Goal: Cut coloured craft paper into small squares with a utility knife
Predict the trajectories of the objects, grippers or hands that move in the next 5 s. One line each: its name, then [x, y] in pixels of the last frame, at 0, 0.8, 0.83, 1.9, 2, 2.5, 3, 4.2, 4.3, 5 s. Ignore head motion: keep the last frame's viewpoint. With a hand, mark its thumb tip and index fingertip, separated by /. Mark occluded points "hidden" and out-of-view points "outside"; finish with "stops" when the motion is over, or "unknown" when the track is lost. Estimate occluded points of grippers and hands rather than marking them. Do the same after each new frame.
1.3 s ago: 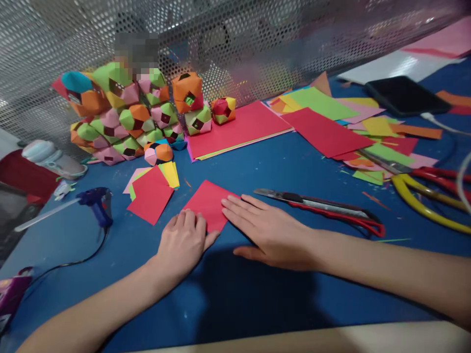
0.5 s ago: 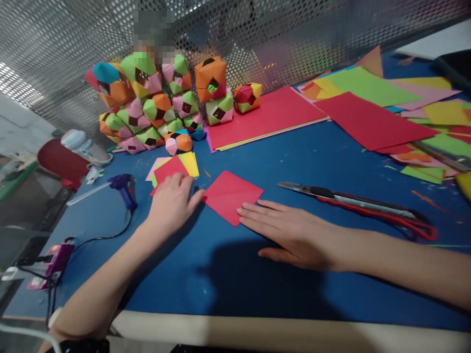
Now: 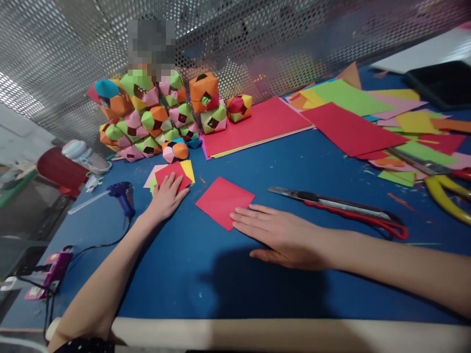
red paper square: [224, 203] [232, 200] [231, 200] [231, 198] [232, 197] [224, 199] [224, 199] [231, 210] [232, 210] [239, 217]
red and black utility knife: [340, 206] [310, 197] [310, 197] [339, 215] [348, 222] [314, 196] [310, 196] [297, 181] [297, 182] [306, 187]
left hand: [186, 190]/[182, 178] [227, 232]/[235, 202] [227, 231]/[235, 201] [240, 223]/[233, 198] [238, 221]/[232, 192] [216, 218]/[228, 210] [238, 219]/[238, 205] [238, 235]/[244, 194] [238, 236]/[247, 196] [235, 218]/[250, 201]
right hand: [250, 256]/[231, 228] [304, 200]/[307, 195] [307, 200]/[312, 196] [280, 199]/[267, 189] [291, 199]/[284, 188] [315, 200]/[295, 188] [315, 200]/[305, 197] [298, 186]/[282, 182] [300, 186]/[282, 183] [313, 191]/[291, 191]

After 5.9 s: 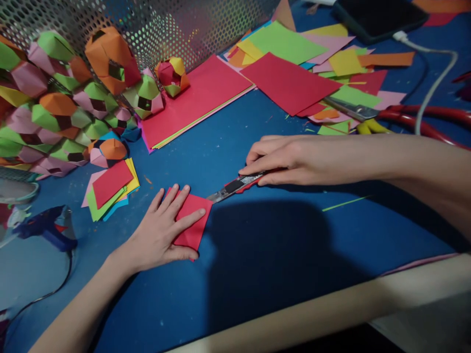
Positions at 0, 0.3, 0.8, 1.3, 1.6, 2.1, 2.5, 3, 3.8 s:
red and black utility knife: [254, 179] [255, 180] [254, 185] [255, 190] [255, 193] [255, 199] [254, 198] [253, 208] [253, 218]
right hand: [258, 182]/[239, 187] [259, 183]/[240, 187] [262, 193]/[240, 190] [261, 197]/[239, 196] [260, 202]/[239, 202] [258, 209]/[238, 208] [259, 210]/[239, 210] [260, 215]/[240, 218] [256, 225]/[239, 225]

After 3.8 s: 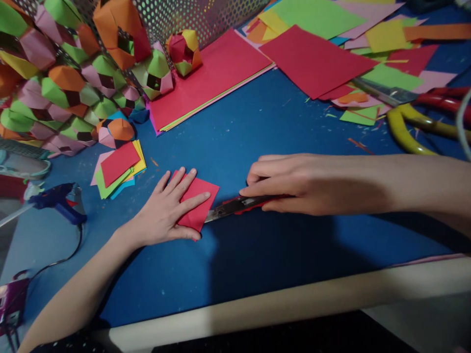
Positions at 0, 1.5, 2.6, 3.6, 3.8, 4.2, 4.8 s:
red paper square: [194, 203] [195, 203] [195, 201] [184, 208] [184, 208] [178, 206] [169, 199]
red and black utility knife: [258, 201] [253, 223] [262, 227] [247, 166] [251, 181] stops
left hand: [197, 243]/[208, 195] [201, 246]/[209, 193] [198, 224]/[207, 190] [161, 186]/[164, 163] [160, 186]/[164, 164] [156, 196]/[162, 183] [153, 205]/[156, 197]
right hand: [261, 208]/[243, 208] [257, 224]/[243, 225] [264, 220]/[236, 211] [244, 155]/[236, 136] [214, 200]/[207, 170] [189, 227]/[180, 196] [183, 203]/[190, 197]

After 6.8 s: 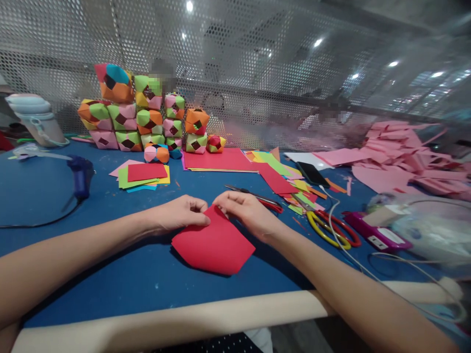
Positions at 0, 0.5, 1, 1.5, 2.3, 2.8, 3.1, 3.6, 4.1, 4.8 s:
red paper square: [213, 242] [220, 231] [221, 235] [219, 237] [212, 237] [208, 231] [220, 220] [146, 168] [148, 175] [150, 171]
left hand: [213, 225]/[199, 222] [218, 225]/[219, 226] [216, 200]/[221, 223] [219, 220]/[215, 225] [219, 202]/[208, 208] [210, 198]/[202, 205] [214, 207]/[209, 205] [138, 161]/[138, 160] [139, 168]/[147, 163] [144, 185]/[146, 165]
right hand: [216, 201]/[218, 208] [219, 195]/[222, 202] [219, 198]/[223, 201] [219, 199]/[223, 206] [213, 203]/[214, 210] [214, 204]/[214, 210] [225, 195]/[225, 205] [223, 198]/[220, 206] [217, 205]/[212, 212] [215, 209]/[209, 213]

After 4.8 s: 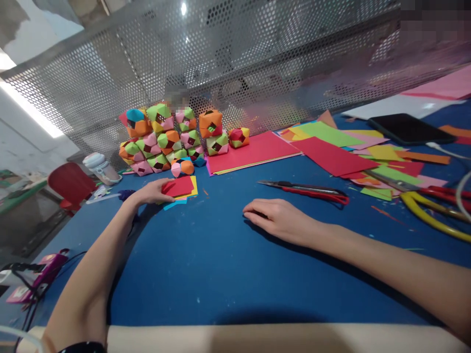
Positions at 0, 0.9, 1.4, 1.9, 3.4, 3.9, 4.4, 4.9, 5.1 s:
red paper square: [179, 186] [182, 190] [180, 196] [178, 200] hidden hidden hidden hidden hidden
stack of coloured paper squares: [179, 189] [181, 192] [180, 196] [178, 200] [182, 204] [184, 204] [181, 207] [153, 191] [135, 184]
left hand: [176, 200]/[175, 181] [162, 172]/[163, 176] [169, 177]/[170, 180] [174, 179]/[177, 187] [187, 222]/[185, 208] [185, 223]/[185, 211] [180, 218]/[174, 201] [150, 195]/[149, 185] [133, 186]/[125, 174]
right hand: [246, 214]/[242, 218] [192, 187]/[196, 186] [186, 203]/[189, 193] [182, 207]/[187, 195] [183, 180]/[184, 179] [181, 185]/[184, 188] [183, 198]/[174, 182] [168, 168]/[163, 164] [178, 204]/[177, 191]

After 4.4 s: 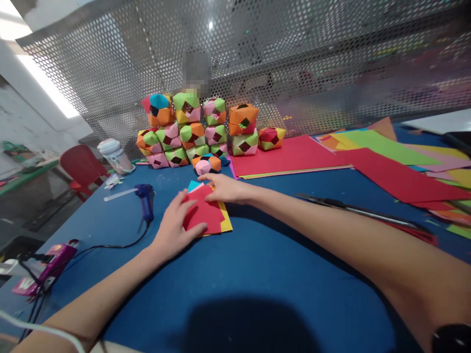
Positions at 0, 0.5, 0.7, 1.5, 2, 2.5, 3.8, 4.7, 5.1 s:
stack of coloured paper squares: [205, 210] [178, 190] [159, 180] [176, 196] [180, 197] [182, 185] [192, 194] [190, 187] [192, 190]
blue paper square: hidden [204, 216] [199, 209] [211, 199] [205, 175] [206, 163] hidden hidden hidden
left hand: [202, 222]/[196, 202] [174, 194]/[171, 181] [157, 182]/[147, 166] [174, 197]/[171, 187] [176, 199]/[172, 188] [182, 196]/[170, 181] [174, 168]/[167, 167] [157, 169]/[166, 169] [166, 180]/[180, 179]
right hand: [207, 200]/[196, 180] [198, 165]/[190, 159] [200, 206]/[198, 190] [202, 189]/[195, 171] [201, 182]/[195, 168] [199, 185]/[196, 174] [199, 191]/[201, 183] [200, 181]/[201, 173] [204, 190]/[203, 174]

